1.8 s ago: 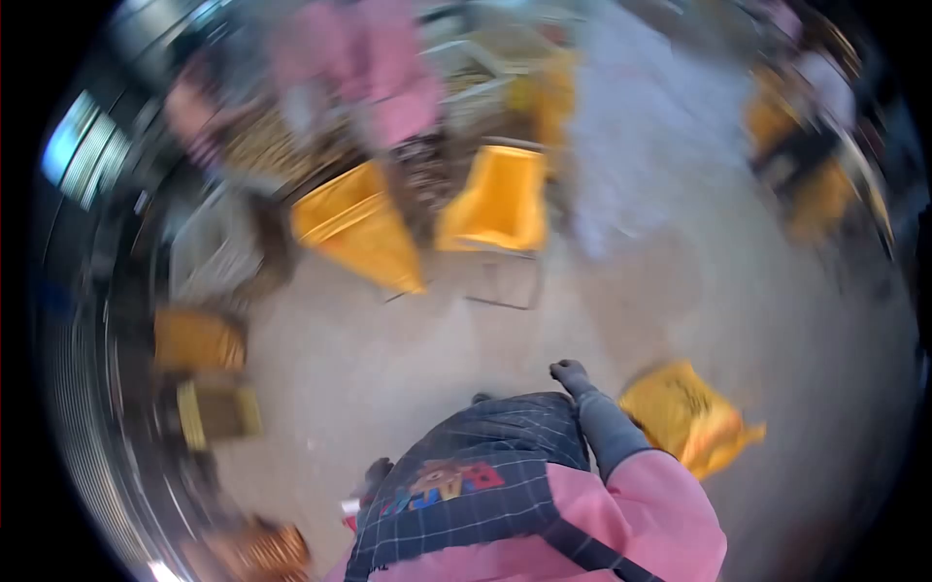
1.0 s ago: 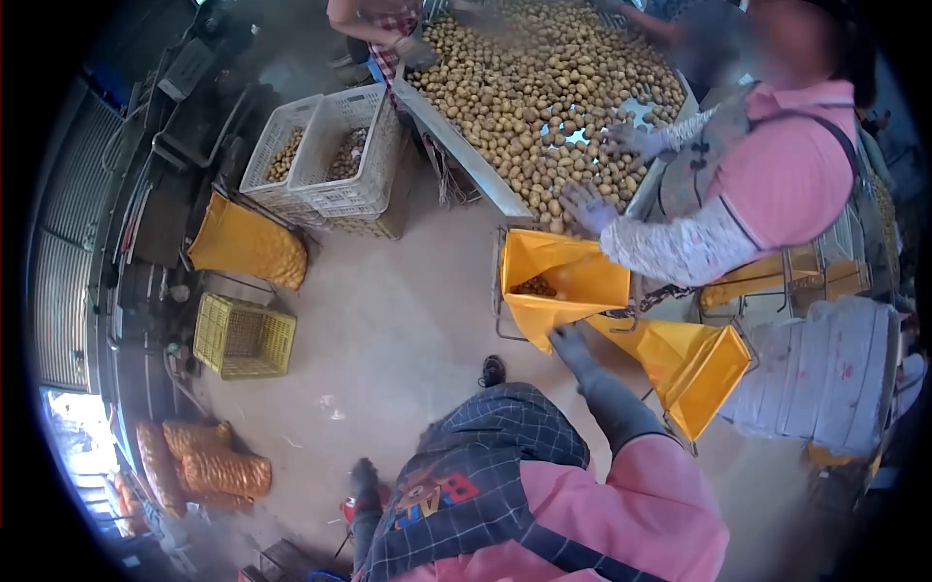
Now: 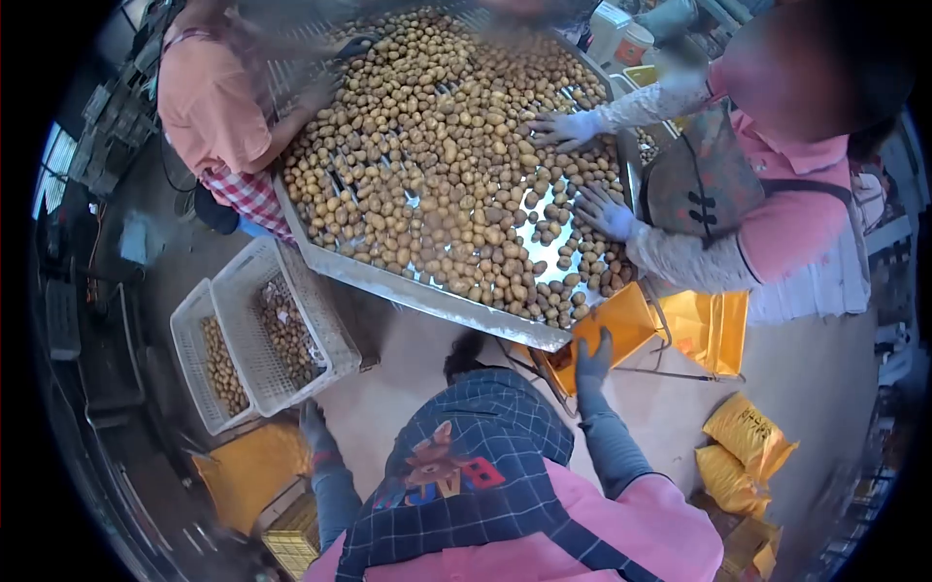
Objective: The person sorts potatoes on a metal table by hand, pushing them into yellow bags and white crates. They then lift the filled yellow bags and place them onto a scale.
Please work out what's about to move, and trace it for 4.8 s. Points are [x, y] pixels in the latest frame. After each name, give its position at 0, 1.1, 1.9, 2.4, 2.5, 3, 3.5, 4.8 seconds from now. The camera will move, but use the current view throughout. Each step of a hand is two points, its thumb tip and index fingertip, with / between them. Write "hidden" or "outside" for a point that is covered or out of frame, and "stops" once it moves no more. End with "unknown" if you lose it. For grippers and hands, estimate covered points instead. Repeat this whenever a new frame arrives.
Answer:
pile of small potatoes: [444, 167] [465, 127] [439, 133] [423, 116] [427, 119] [417, 127] [409, 144] [439, 140]
left hand: [308, 400]/[311, 397] [462, 195]/[469, 186] [349, 211]/[363, 210] [387, 212]/[396, 214] [387, 213]/[397, 216] [353, 216]/[355, 224] [279, 249]/[272, 235] [338, 230]/[349, 195]
right hand: [571, 344]/[592, 327] [484, 266]/[496, 246] [464, 190]/[465, 187] [477, 207]/[487, 198] [473, 208]/[481, 199] [448, 240]/[446, 219] [409, 256]/[398, 238] [500, 271]/[511, 261]

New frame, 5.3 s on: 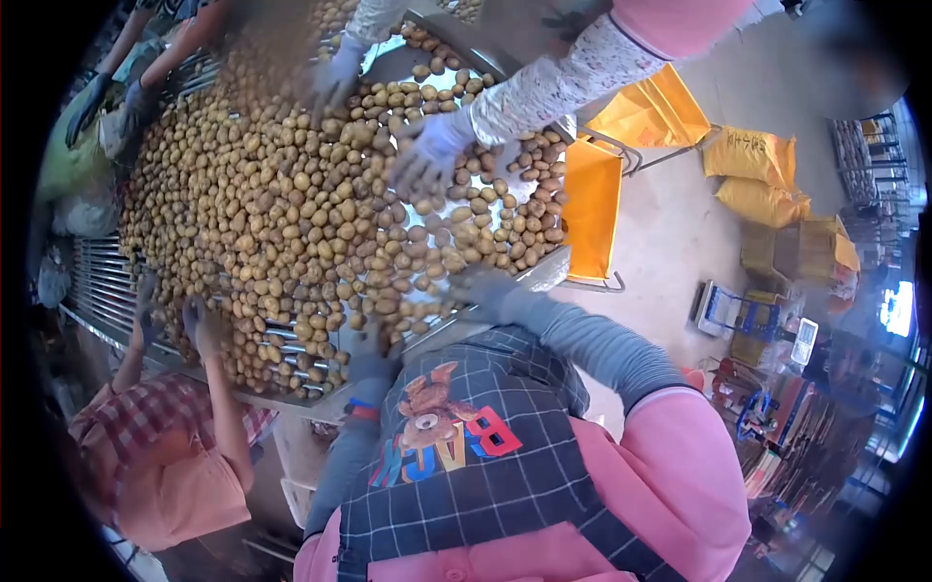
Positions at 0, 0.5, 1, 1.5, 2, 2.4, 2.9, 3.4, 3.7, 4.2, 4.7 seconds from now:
pile of small potatoes: [320, 218] [337, 187] [311, 205] [294, 208] [315, 187] [303, 207] [322, 221] [308, 254] [313, 253] [320, 225] [302, 202]
left hand: [398, 345]/[370, 312] [296, 261]/[265, 250] [383, 323]/[366, 297] [391, 347]/[367, 320] [273, 204]/[249, 197] [380, 291]/[361, 264] [339, 354]/[323, 338] [337, 388]/[349, 369] [334, 483]/[335, 478] [369, 343]/[346, 328] [294, 297]/[267, 285]
right hand: [461, 314]/[448, 298] [404, 304]/[395, 289] [496, 241]/[493, 235] [441, 335]/[425, 322] [520, 308]/[512, 296] [424, 343]/[415, 334] [466, 272]/[468, 264] [438, 324]/[418, 305] [442, 269]/[431, 258] [387, 355]/[377, 346] [432, 229]/[429, 213]

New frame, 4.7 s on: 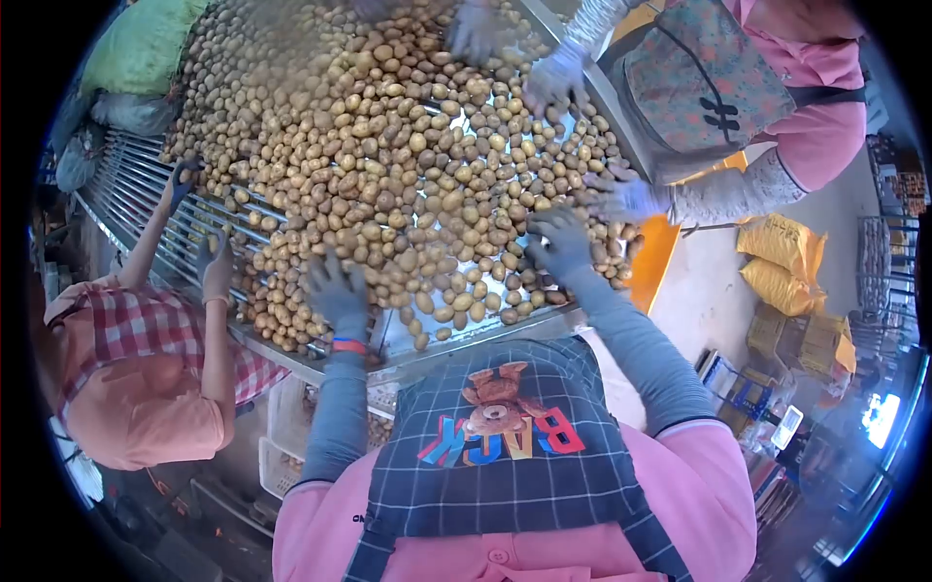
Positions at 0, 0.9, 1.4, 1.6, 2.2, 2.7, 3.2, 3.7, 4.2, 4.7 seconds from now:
pile of small potatoes: [400, 175] [402, 195] [412, 178] [421, 179] [415, 143] [422, 152] [420, 160] [419, 159] [395, 187] [413, 209]
left hand: [355, 268]/[330, 248] [457, 308]/[447, 278] [362, 281]/[332, 257] [458, 328]/[448, 301] [359, 305]/[333, 292] [377, 322]/[357, 301] [475, 301]/[467, 268] [414, 289]/[404, 256] [347, 349]/[311, 327] [378, 308]/[367, 295]
right hand: [526, 244]/[527, 228] [546, 245]/[550, 224] [441, 344]/[443, 341] [510, 320]/[507, 312] [431, 250]/[435, 223] [557, 285]/[556, 269] [586, 328]/[582, 319] [535, 250]/[540, 242] [551, 280]/[543, 266] [515, 300]/[501, 285]

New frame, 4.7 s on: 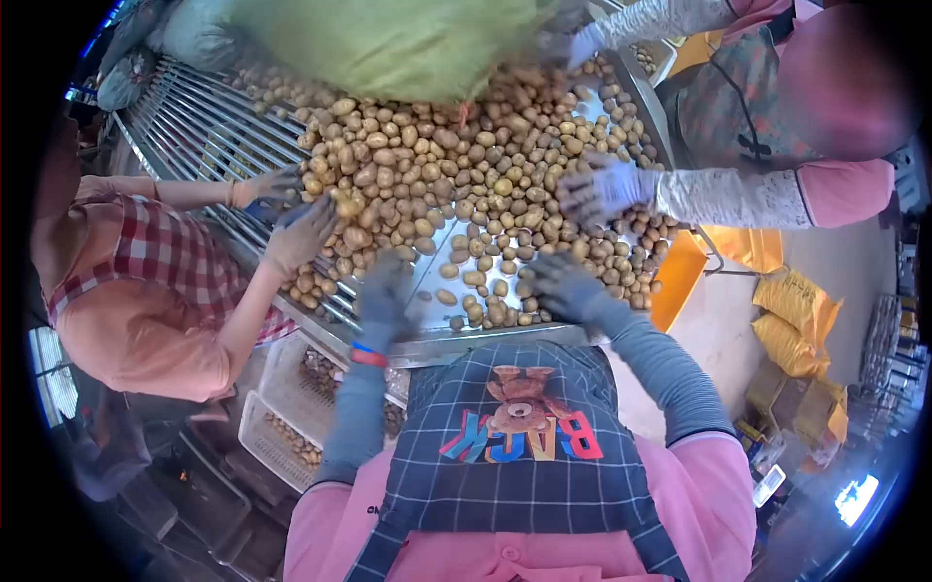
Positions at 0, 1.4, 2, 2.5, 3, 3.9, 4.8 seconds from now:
pile of small potatoes: [466, 189] [503, 157] [493, 170] [460, 170] [397, 139] [504, 145] [438, 124]
left hand: [407, 281]/[399, 266] [431, 291]/[428, 275] [468, 290]/[494, 284] [314, 402]/[314, 379] [343, 396]/[319, 393] [541, 316]/[554, 281] [442, 327]/[446, 308]
right hand: [542, 300]/[531, 284] [555, 184]/[561, 170] [497, 327]/[489, 292] [556, 216]/[562, 204] [396, 344]/[385, 329] [568, 329]/[562, 313] [576, 258]/[578, 252]

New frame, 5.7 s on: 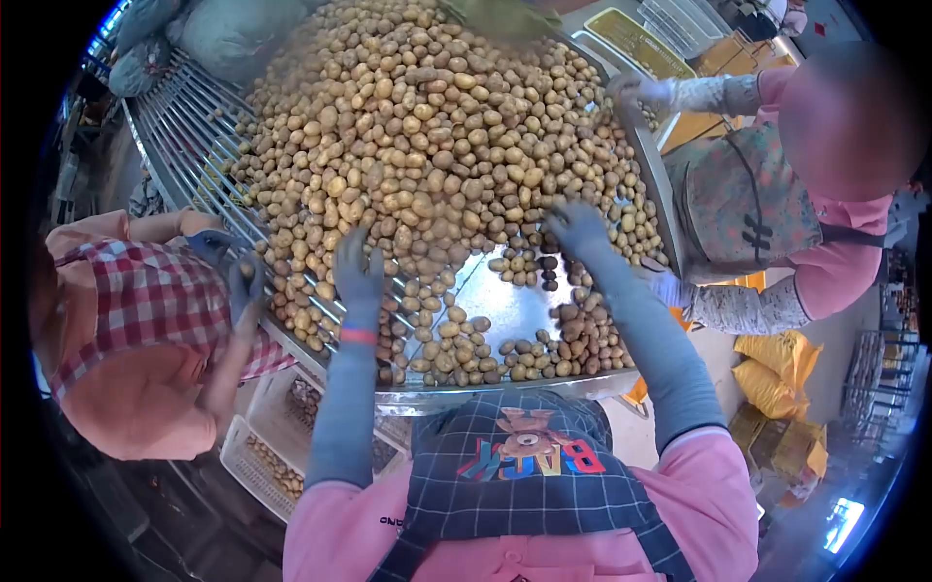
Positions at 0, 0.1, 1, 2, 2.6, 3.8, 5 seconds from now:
pile of small potatoes: [430, 175] [436, 168] [474, 231] [483, 219] [493, 193] [337, 245] [453, 196]
left hand: [378, 248]/[366, 229] [404, 217]/[388, 196] [436, 379]/[416, 335] [439, 371]/[466, 367] [460, 378]/[478, 373] [376, 400]/[331, 386] [399, 352]/[363, 321]
right hand: [547, 219]/[552, 211] [500, 193]/[501, 179] [540, 378]/[533, 363] [484, 385]/[468, 360] [513, 275]/[513, 261] [452, 394]/[440, 387] [538, 274]/[537, 264]

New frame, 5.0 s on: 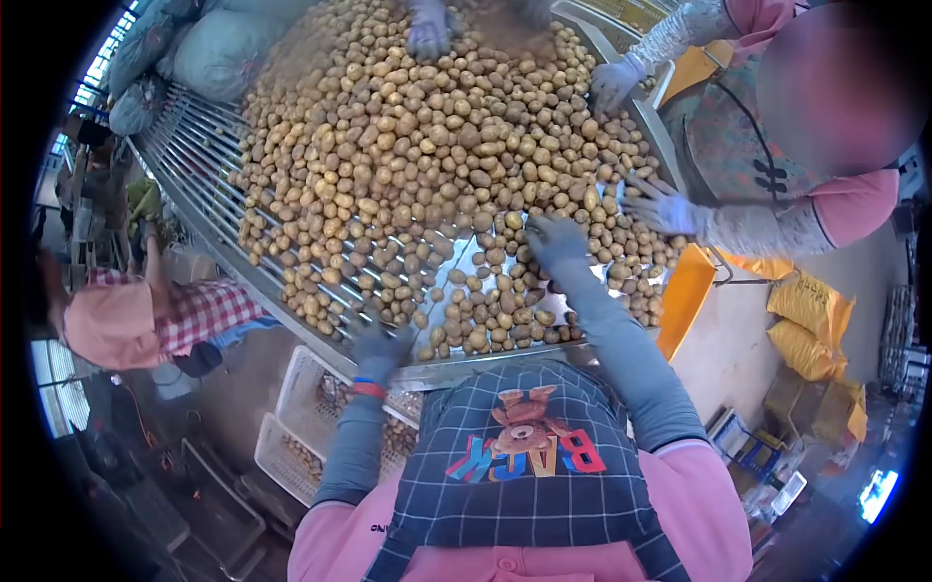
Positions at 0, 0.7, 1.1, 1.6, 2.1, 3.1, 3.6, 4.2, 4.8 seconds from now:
pile of small potatoes: [430, 167] [432, 174] [420, 161] [385, 186] [349, 183] [326, 197] [362, 185] [469, 155] [479, 150]
oval yellow potato: hidden hidden hidden [388, 344] [339, 391] [281, 449] [302, 375] [502, 335] hidden
left hand: [406, 327]/[369, 301] [468, 342]/[465, 322] [454, 255]/[449, 241] [386, 332]/[391, 318] [290, 412]/[282, 406] [266, 466]/[264, 445] [266, 360]/[282, 330] [491, 352]/[479, 310] [509, 215]/[492, 199]
right hand: [530, 234]/[530, 225] [553, 273]/[554, 260] [569, 320]/[568, 303] [492, 300]/[486, 278] [388, 343]/[384, 330] [488, 313]/[480, 303] [468, 358]/[453, 345] [532, 353]/[529, 340] [594, 318]/[593, 306]

